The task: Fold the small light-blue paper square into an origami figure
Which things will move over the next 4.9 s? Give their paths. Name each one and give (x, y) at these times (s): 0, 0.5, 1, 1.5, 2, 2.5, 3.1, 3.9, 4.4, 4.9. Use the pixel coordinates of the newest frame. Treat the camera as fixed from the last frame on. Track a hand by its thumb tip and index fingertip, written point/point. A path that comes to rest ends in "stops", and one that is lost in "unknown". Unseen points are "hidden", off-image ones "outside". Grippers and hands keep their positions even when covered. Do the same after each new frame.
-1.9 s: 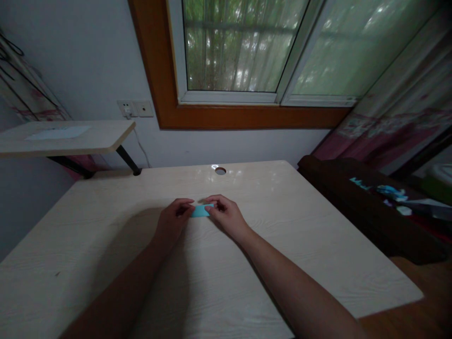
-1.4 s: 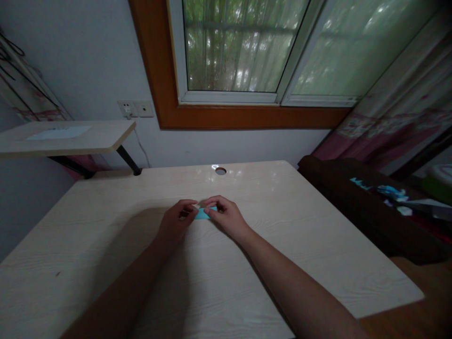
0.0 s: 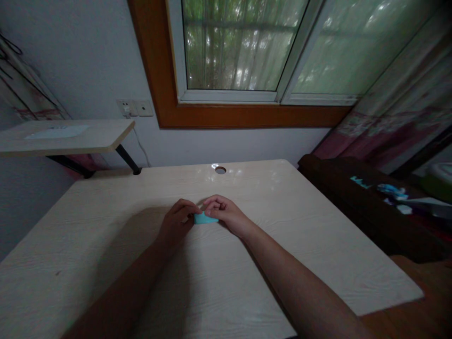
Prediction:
small light-blue folded paper: (204, 218) (203, 207) (202, 206) (201, 208) (200, 212) (201, 213) (200, 213) (201, 211) (201, 211) (200, 215)
left hand: (192, 215)/(201, 214) (194, 210)/(195, 211) (196, 211)/(193, 212) (199, 212)/(197, 206) (198, 212)/(197, 213) (197, 211)/(196, 214) (197, 210)/(196, 214) (196, 208)/(195, 204) (195, 208)/(196, 206) (197, 211)/(197, 208)
right hand: (207, 214)/(205, 205) (207, 209)/(204, 206) (204, 210)/(204, 210) (203, 215)/(204, 214) (202, 217)/(204, 217) (202, 218)/(203, 218) (204, 212)/(201, 208) (206, 209)/(205, 201) (206, 210)/(205, 200) (204, 213)/(202, 204)

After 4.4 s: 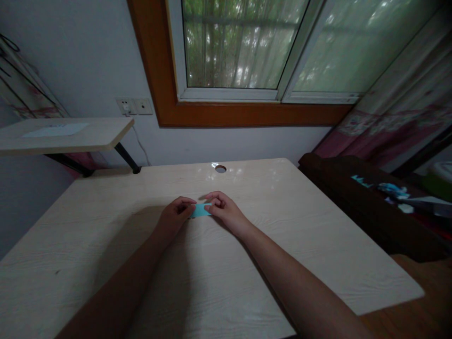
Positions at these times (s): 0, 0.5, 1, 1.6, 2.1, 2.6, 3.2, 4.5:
right hand: (206, 208)/(205, 199) (204, 212)/(202, 203) (205, 213)/(202, 205) (207, 209)/(206, 203) (209, 202)/(207, 202) (205, 209)/(205, 211) (212, 199)/(213, 203) (205, 208)/(205, 213)

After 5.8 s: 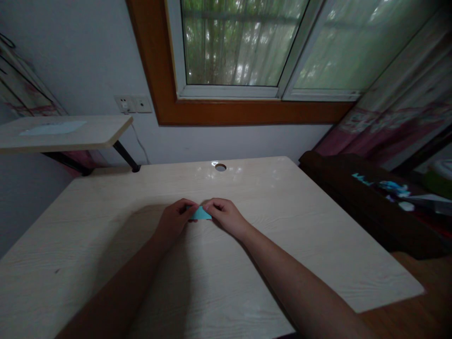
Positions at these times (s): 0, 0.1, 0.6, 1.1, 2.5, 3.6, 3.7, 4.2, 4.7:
left hand: (198, 206)/(197, 208) (197, 206)/(197, 207) (200, 213)/(203, 210) (196, 207)/(193, 198) (198, 205)/(194, 205) (199, 210)/(198, 211) (198, 209)/(199, 211) (193, 204)/(193, 207) (194, 205)/(194, 208)
right hand: (204, 207)/(204, 213) (205, 207)/(204, 212) (208, 205)/(209, 211) (207, 203)/(206, 200) (204, 210)/(202, 204) (203, 211)/(202, 213) (204, 210)/(202, 213) (213, 205)/(209, 206) (206, 207)/(206, 211)

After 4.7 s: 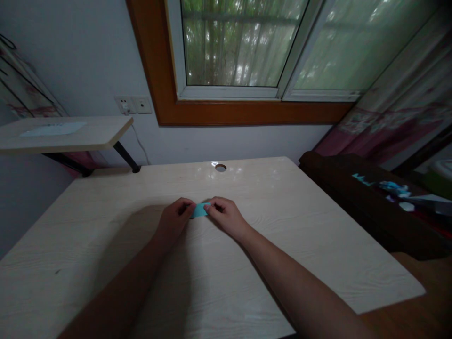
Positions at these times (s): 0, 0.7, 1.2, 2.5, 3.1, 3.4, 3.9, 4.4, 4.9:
left hand: (194, 205)/(194, 209) (192, 204)/(194, 210) (196, 206)/(196, 207) (195, 207)/(195, 210) (190, 202)/(190, 205) (197, 207)/(198, 202) (196, 207)/(197, 211) (192, 205)/(193, 210) (199, 211)/(198, 193)
right hand: (206, 207)/(206, 212) (213, 201)/(213, 206) (209, 203)/(209, 207) (209, 203)/(207, 201) (212, 200)/(211, 203) (210, 203)/(209, 205) (208, 206)/(206, 209) (211, 202)/(209, 208) (213, 200)/(211, 204)

